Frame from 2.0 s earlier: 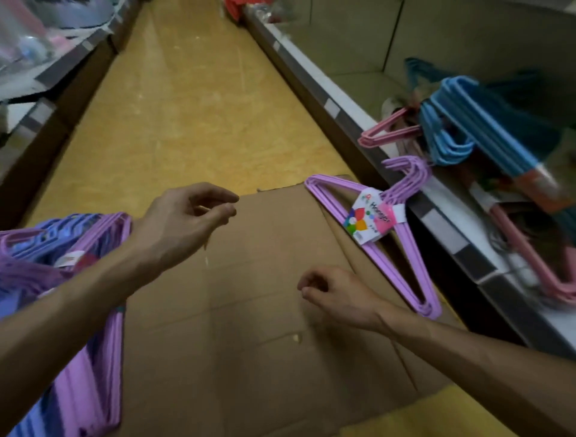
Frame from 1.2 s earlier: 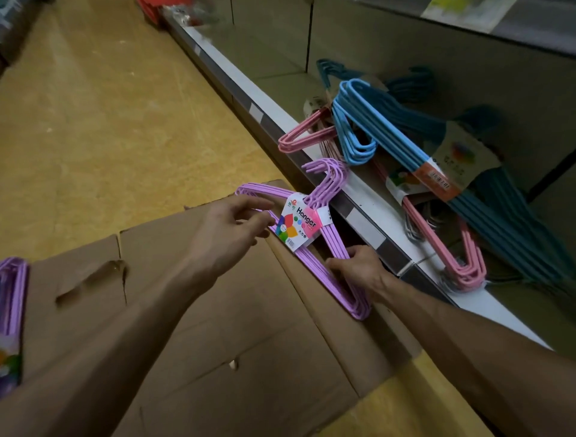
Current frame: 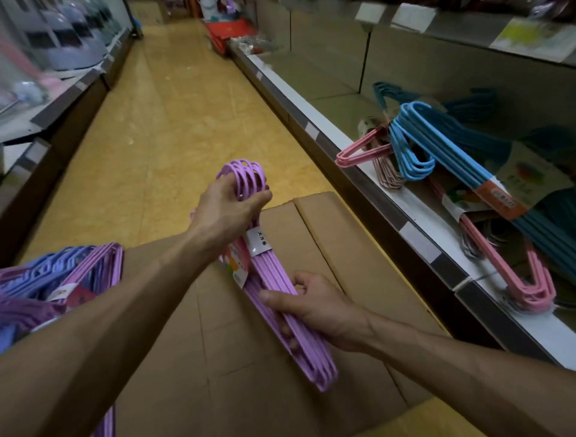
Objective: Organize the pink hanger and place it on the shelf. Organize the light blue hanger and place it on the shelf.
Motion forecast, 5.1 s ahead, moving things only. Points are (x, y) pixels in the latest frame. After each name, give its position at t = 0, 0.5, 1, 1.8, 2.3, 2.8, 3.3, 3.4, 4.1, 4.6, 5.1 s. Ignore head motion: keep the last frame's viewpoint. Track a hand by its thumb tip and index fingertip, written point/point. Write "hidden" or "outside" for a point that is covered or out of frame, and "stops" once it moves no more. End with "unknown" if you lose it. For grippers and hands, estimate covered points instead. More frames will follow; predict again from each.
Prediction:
lilac-pink hanger bundle: (255, 252) (177, 275) (110, 308) (97, 332) stops
light blue hanger bundle: (517, 180) (517, 180) (517, 180) (517, 180) (517, 180) (517, 180) (517, 180) (517, 180) (553, 168) (506, 160) (328, 162)
left hand: (271, 192)/(265, 188) (181, 202)/(189, 193) (84, 254)/(70, 208) (58, 286)/(42, 248) (161, 214)/(168, 195) (348, 103)/(354, 93) (439, 135)/(451, 121) (445, 143)/(452, 128) (491, 189)/(493, 176) (449, 139)/(419, 144) (237, 89)/(207, 91)
right hand: (263, 297)/(269, 289) (169, 342)/(155, 322) (99, 368)/(93, 352) (80, 389)/(85, 369) (189, 331)/(190, 324) (336, 269)/(326, 262) (529, 221)/(556, 179) (547, 231)/outside (544, 235)/outside (516, 240)/(550, 173) (360, 247)/(391, 169)

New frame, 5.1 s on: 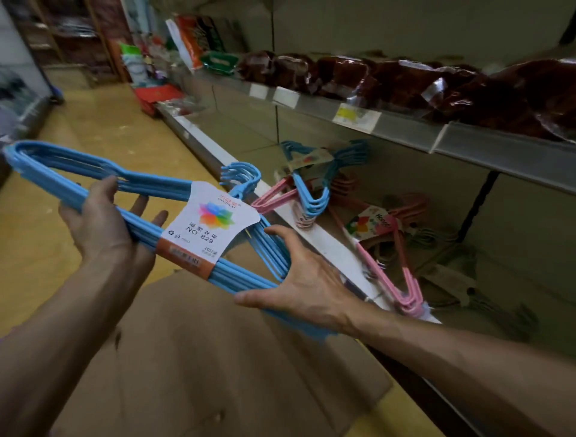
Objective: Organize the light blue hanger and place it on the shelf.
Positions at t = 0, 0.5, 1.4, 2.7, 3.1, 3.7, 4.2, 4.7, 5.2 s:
light blue hanger bundle: (212, 225) (120, 270) (100, 316) (27, 397) outside (11, 393) stops
left hand: (117, 176)/(94, 177) outside (128, 224)/(132, 217) outside outside outside (158, 237)/(162, 228) (245, 190)/(246, 182) (255, 202)/(256, 192)
right hand: (235, 297)/(262, 225) (146, 321)/(164, 327) (118, 343)/(147, 334) outside outside outside (234, 299)/(239, 295) (316, 191)/(312, 208) (313, 204)/(305, 201)

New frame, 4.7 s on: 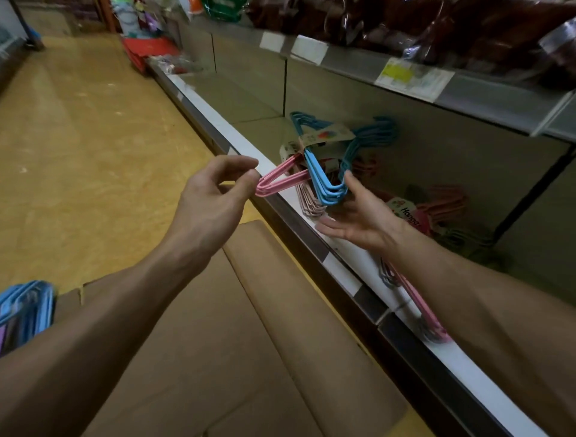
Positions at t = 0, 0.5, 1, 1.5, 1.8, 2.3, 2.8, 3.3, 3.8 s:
light blue hanger bundle: (326, 140) (325, 140) (320, 142) (197, 190) (113, 260) (29, 280) (74, 281) (147, 266) (102, 321)
left hand: (255, 167)/(256, 156) (266, 184)/(268, 171) (245, 190)/(251, 173) (153, 209)/(162, 192) (56, 195)/(51, 174) (37, 152)/(28, 143) (86, 142)/(85, 149) (65, 167)/(89, 156) outside
right hand: (339, 174)/(329, 194) (332, 190)/(322, 185) (345, 214)/(335, 211) (268, 283)/(266, 270) (227, 359)/(212, 349) (168, 394)/(153, 382) outside/(160, 380) (78, 342)/(102, 333) (14, 429)/(21, 388)

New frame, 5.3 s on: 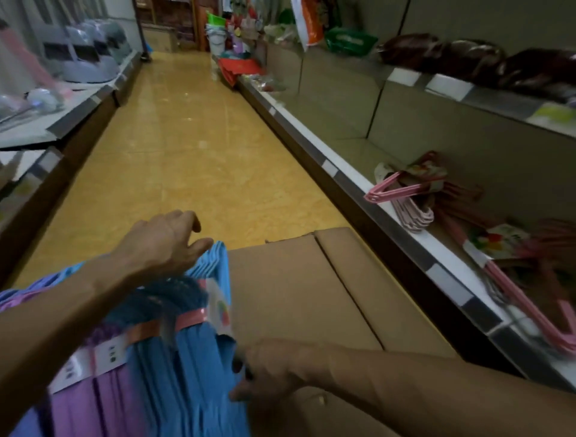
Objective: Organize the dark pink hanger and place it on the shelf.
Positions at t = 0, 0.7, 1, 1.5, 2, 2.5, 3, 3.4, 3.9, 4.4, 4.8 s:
dark pink hanger bundle: (423, 180) (423, 180) (423, 178) (434, 177) (400, 170) (286, 226) (272, 217) (297, 207) (301, 216) (302, 229) (287, 269)
left hand: (215, 237)/(197, 227) (377, 175)/(382, 172) (392, 175)/(399, 172) (397, 191)/(402, 186) (380, 174)/(387, 170) (316, 155)/(289, 140) (317, 141)/(302, 135) (335, 115)/(312, 108) (319, 129)/(309, 121) (320, 145)/(310, 141) (295, 194)/(257, 173)
right hand: (233, 388)/(236, 361) (391, 225)/(384, 233) (397, 180)/(385, 191) (403, 188)/(399, 180) (407, 236)/(404, 224) (347, 288)/(338, 264) (328, 293)/(318, 258) (315, 297)/(314, 257) (304, 246)/(293, 250) (286, 275)/(272, 267) (278, 314)/(268, 302)

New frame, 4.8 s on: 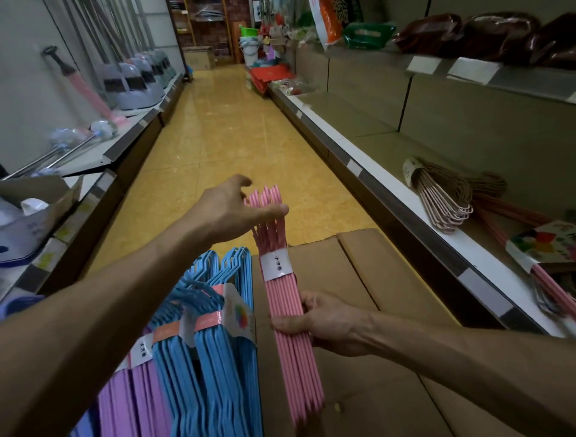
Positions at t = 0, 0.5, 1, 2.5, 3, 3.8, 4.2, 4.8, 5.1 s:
dark pink hanger bundle: (279, 279) (254, 318) (249, 326) hidden hidden (253, 326) stops
dark pink hanger bundle: (544, 245) (544, 245) (544, 245) (544, 245) (493, 236) (409, 222) (286, 222) (234, 224) (272, 216)
left hand: (288, 205)/(257, 185) (259, 265)/(251, 231) (240, 285)/(234, 253) (520, 165)/(531, 160) (553, 184)/(565, 183) (433, 161)/(440, 159) (335, 168)/(310, 150) (283, 160)/(272, 138) (306, 151)/(302, 124)
right hand: (276, 322)/(269, 310) (249, 363)/(245, 354) (242, 371)/(239, 363) outside unknown

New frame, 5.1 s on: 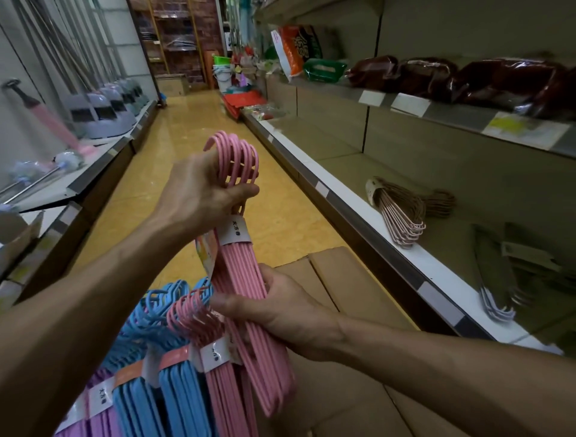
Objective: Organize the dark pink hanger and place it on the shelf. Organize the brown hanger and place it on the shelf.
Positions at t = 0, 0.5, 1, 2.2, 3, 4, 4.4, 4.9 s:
dark pink hanger bundle: (232, 248) (252, 251) (261, 300) (248, 347) stops
brown hanger bundle: (399, 210) (399, 210) (399, 210) (399, 210) (399, 210) (408, 213) (394, 206) (347, 217)
left hand: (257, 188)/(252, 163) (265, 182)/(266, 162) (252, 253)/(231, 211) (236, 283)/(229, 254) (351, 208)/(352, 195) (389, 224)/(390, 213) (368, 218)/(367, 208) (313, 204)/(315, 197)
right hand: (216, 300)/(226, 277) (249, 293)/(235, 281) (259, 341)/(251, 324) (262, 365)/(266, 358) (424, 240)/(426, 247) (426, 215)/(419, 223) (427, 221)/(420, 219) (389, 235)/(387, 229)

